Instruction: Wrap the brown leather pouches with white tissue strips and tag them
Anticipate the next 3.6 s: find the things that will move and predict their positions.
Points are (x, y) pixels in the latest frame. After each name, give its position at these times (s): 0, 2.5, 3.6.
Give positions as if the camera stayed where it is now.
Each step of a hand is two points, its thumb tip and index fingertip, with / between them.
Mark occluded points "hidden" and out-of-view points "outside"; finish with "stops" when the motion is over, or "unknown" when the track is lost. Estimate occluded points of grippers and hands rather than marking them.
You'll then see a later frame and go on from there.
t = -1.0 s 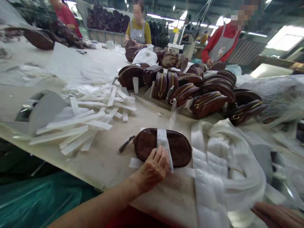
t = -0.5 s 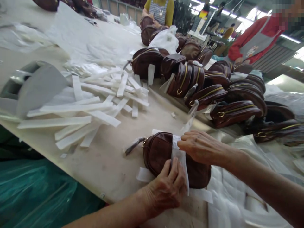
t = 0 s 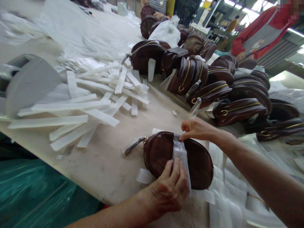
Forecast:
left hand: (184, 187)/(187, 172) outside outside

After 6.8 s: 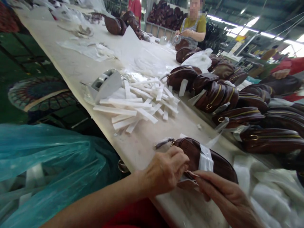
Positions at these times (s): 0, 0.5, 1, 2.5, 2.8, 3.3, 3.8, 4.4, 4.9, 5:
brown leather pouch: (204, 165) (202, 168) (203, 169) (205, 170) (205, 170) (203, 170) stops
brown cardboard hang tag with string: (190, 177) (190, 158) (189, 155) (190, 155) (189, 155) (184, 152) (185, 152) stops
left hand: (183, 163)/(185, 166) (169, 144)/(174, 142) (168, 145)/(172, 139) (171, 149)/(172, 147) (170, 145)/(171, 146) (161, 145)/(164, 147) (159, 144)/(161, 143) (159, 145)/(162, 144) (161, 144)/(163, 143) (161, 143)/(163, 142)
right hand: (198, 182)/(190, 177) (184, 137)/(185, 143) (175, 132)/(178, 138) (173, 141)/(174, 146) (173, 140)/(173, 146) (173, 137)/(173, 141) (167, 140)/(165, 144) (166, 140)/(165, 145) (169, 140)/(168, 143) (169, 139)/(168, 143)

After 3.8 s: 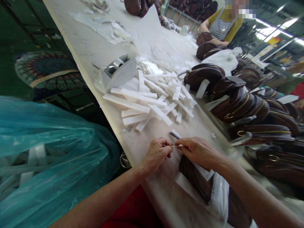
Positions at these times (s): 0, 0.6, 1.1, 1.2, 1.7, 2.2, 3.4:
left hand: (171, 150)/(174, 150) (171, 151)/(174, 150) (175, 151)/(177, 150) (175, 150)/(177, 149) (177, 144)/(178, 144) (175, 143)/(175, 142) (190, 155)/(182, 129)
right hand: (181, 147)/(177, 150) (179, 147)/(177, 151) (182, 147)/(180, 150) (182, 146)/(180, 149) (183, 145)/(182, 148) (184, 144)/(182, 149) (192, 148)/(188, 153)

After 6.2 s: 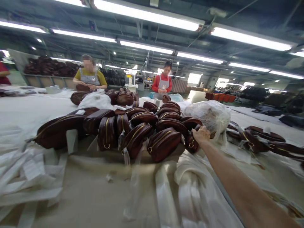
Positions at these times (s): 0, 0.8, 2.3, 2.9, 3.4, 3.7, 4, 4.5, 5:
brown leather pouch: (193, 141) (224, 135) hidden hidden hidden hidden hidden outside outside
clear plastic strip: (132, 199) (132, 199) (132, 199) (132, 199) (128, 195) hidden hidden hidden hidden
right hand: (192, 130)/(200, 128) (241, 144)/(247, 123) unknown

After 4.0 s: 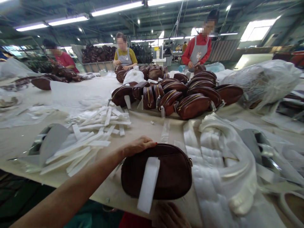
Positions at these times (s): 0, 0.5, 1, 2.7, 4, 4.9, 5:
brown leather pouch: (157, 172) (163, 166) (163, 167) hidden (164, 169) (163, 166) (163, 166)
narrow white foam strip: hidden hidden hidden (116, 124) (168, 145) hidden hidden
left hand: (160, 144)/(150, 151) (167, 146)/(161, 149) (165, 146)/(161, 149) unknown

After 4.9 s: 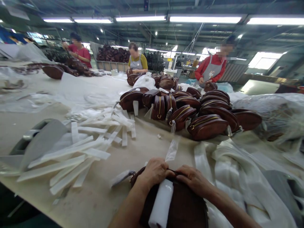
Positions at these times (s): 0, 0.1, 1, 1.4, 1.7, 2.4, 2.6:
brown leather pouch: (170, 199) (170, 201) (169, 203) (167, 203) (166, 204) (168, 208) (168, 207)
white tissue strip: hidden hidden (178, 160) (170, 191) (164, 191) (163, 212) (163, 215)
left hand: (175, 173)/(167, 173) (173, 173)/(167, 173) (166, 172)/(166, 167) (162, 171)/(166, 169) stops
right hand: (178, 177)/(174, 179) (177, 176)/(174, 179) (172, 164)/(174, 167) (174, 188)/(168, 188) (162, 202)/(163, 204) (172, 227)/(159, 215) outside/(159, 218)

